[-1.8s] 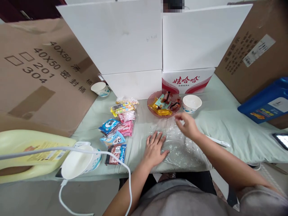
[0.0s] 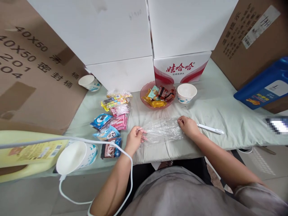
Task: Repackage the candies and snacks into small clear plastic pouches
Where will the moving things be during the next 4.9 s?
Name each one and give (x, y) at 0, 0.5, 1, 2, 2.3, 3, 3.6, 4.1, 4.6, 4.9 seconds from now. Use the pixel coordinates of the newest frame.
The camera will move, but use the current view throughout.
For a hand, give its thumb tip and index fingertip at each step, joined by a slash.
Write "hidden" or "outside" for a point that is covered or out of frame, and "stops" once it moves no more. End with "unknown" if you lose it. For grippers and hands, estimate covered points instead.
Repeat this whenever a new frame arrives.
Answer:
clear plastic wrap sheet: (162, 130) (165, 129) (165, 127) (163, 129) (163, 129) (165, 131) (171, 141) (169, 132) (168, 129) (169, 128)
left hand: (144, 129)/(142, 131) (143, 127)/(142, 127) (158, 129)/(159, 127) (144, 145)/(148, 144) (141, 141)/(145, 140) (153, 135)/(152, 128) (173, 155)/(173, 142) (173, 160)/(171, 136) (175, 162)/(179, 149) (172, 154)/(175, 145)
right hand: (180, 120)/(179, 121) (183, 118)/(184, 120) (180, 118)/(184, 118) (185, 141)/(183, 135) (191, 139)/(187, 139) (178, 134)/(177, 126) (190, 153)/(185, 147) (177, 131)/(177, 129) (168, 122)/(168, 120) (168, 121)/(169, 120)

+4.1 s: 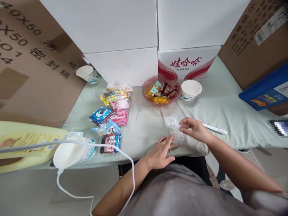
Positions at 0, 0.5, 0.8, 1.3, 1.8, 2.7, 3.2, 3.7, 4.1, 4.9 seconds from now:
clear plastic wrap sheet: (176, 131) (171, 129) (171, 128) (169, 130) (170, 130) (169, 123) (166, 122) (192, 93) hidden hidden
left hand: (174, 158)/(173, 134) (176, 160)/(180, 147) (173, 152)/(177, 143) (165, 141)/(167, 136) (166, 141)/(169, 138) (168, 120)/(169, 116) (162, 124)/(164, 122) (161, 124)/(164, 124) (162, 123)/(164, 124) (159, 121)/(162, 116)
right hand: (180, 130)/(180, 127) (170, 119)/(170, 117) (170, 119)/(171, 117) (170, 119)/(171, 120) (170, 124)/(169, 123) (174, 124)/(170, 126) (168, 129)/(166, 123) (190, 94)/(187, 92) (184, 92)/(185, 90) (128, 108)/(122, 103)

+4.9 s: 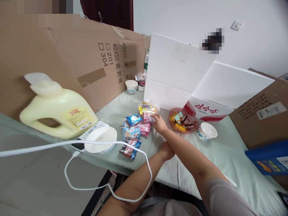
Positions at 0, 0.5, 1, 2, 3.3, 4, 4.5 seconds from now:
red wrapped candies: (149, 118) (165, 132) (184, 151) (182, 155) stops
clear plastic wrap sheet: (150, 118) (168, 133) (186, 151) (183, 152) (186, 151) (183, 146) (183, 147)
white pen-shaped cutter: (231, 182) (231, 182) (231, 182) (216, 165) (227, 173) (226, 175) (226, 175)
left hand: (176, 145)/(179, 141) (179, 150)/(179, 146) (180, 150)/(181, 143) (185, 161)/(184, 152) (177, 146)/(178, 145) (177, 146)/(179, 143) (179, 145)/(179, 142)
right hand: (154, 123)/(151, 116) (177, 137)/(175, 137) (191, 149)/(192, 150) (216, 165)/(213, 163) (210, 158)/(207, 154) (188, 154)/(187, 147) (189, 155)/(184, 154)

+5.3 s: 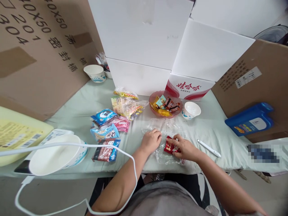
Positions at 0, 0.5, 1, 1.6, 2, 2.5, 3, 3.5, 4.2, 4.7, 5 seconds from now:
red wrapped candies: (171, 146) (185, 113) (169, 104) stops
clear plastic wrap sheet: (166, 144) (169, 144) (168, 145) (165, 145) (168, 146) (168, 140) (168, 140) (167, 139) (168, 138) (167, 139) (165, 140)
left hand: (160, 136)/(161, 136) (159, 137)/(160, 137) (159, 136)/(160, 137) (155, 169)/(159, 156) (147, 162)/(145, 163) (150, 134)/(150, 134) (150, 132)/(148, 133) (150, 133)/(148, 134) (168, 145)/(168, 135) (167, 146)/(167, 134) (152, 145)/(147, 132)
right hand: (175, 153)/(166, 140) (184, 117)/(182, 108) (170, 133)/(167, 129) (184, 174)/(180, 157) (195, 158)/(192, 159) (190, 141)/(188, 138) (190, 140)/(188, 133) (185, 130)/(183, 126) (184, 130)/(182, 127) (171, 142)/(171, 130) (181, 146)/(183, 133)

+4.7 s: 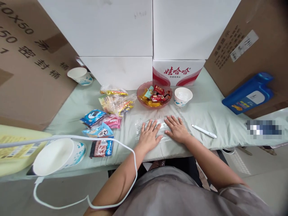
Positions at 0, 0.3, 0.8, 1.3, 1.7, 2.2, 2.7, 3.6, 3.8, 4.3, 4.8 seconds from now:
clear plastic wrap sheet: (162, 129) (160, 130) (163, 130) (164, 128) (164, 127) (166, 128) (171, 135) (159, 127) (159, 127) (163, 128) (165, 131)
left hand: (161, 135)/(160, 124) (146, 137)/(139, 125) (139, 143)/(143, 143) (143, 125)/(144, 124) (144, 123)/(142, 123) (157, 131)/(156, 126) (174, 152)/(177, 141) (171, 150)/(173, 139) (169, 146)/(172, 141) (158, 130)/(159, 130) (161, 135)/(164, 134)
right hand: (165, 131)/(164, 120) (176, 133)/(177, 120) (188, 139)/(185, 139) (184, 123)/(184, 123) (184, 123)/(185, 123) (185, 126)/(183, 121) (185, 140)/(182, 134) (159, 121)/(157, 113) (160, 121)/(159, 111) (169, 128)/(168, 124) (171, 144)/(167, 143)

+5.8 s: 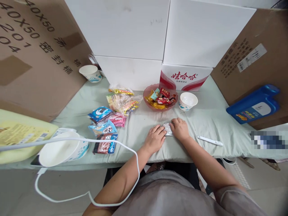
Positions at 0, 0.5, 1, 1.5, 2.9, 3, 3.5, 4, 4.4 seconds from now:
clear plastic wrap sheet: (167, 129) (175, 118) hidden hidden hidden hidden hidden hidden hidden
yellow candies in clear wrap: (130, 106) (130, 106) (130, 106) (130, 106) (122, 112) (122, 112) (151, 123) (163, 130) (168, 133)
left hand: (164, 137)/(167, 133) (161, 135)/(164, 133) (162, 134)/(164, 134) (161, 134)/(164, 134) (161, 134)/(164, 126) (161, 134)/(164, 125) (155, 133)/(156, 131) (165, 136)/(167, 131) (164, 135)/(169, 134)
right hand: (171, 123)/(172, 122) (179, 120)/(174, 120) (183, 99)/(184, 101) (142, 101)/(138, 93) (123, 110)/(120, 111) (124, 110)/(119, 110) (154, 117)/(151, 120) (169, 136)/(163, 126) (202, 137)/(200, 133)

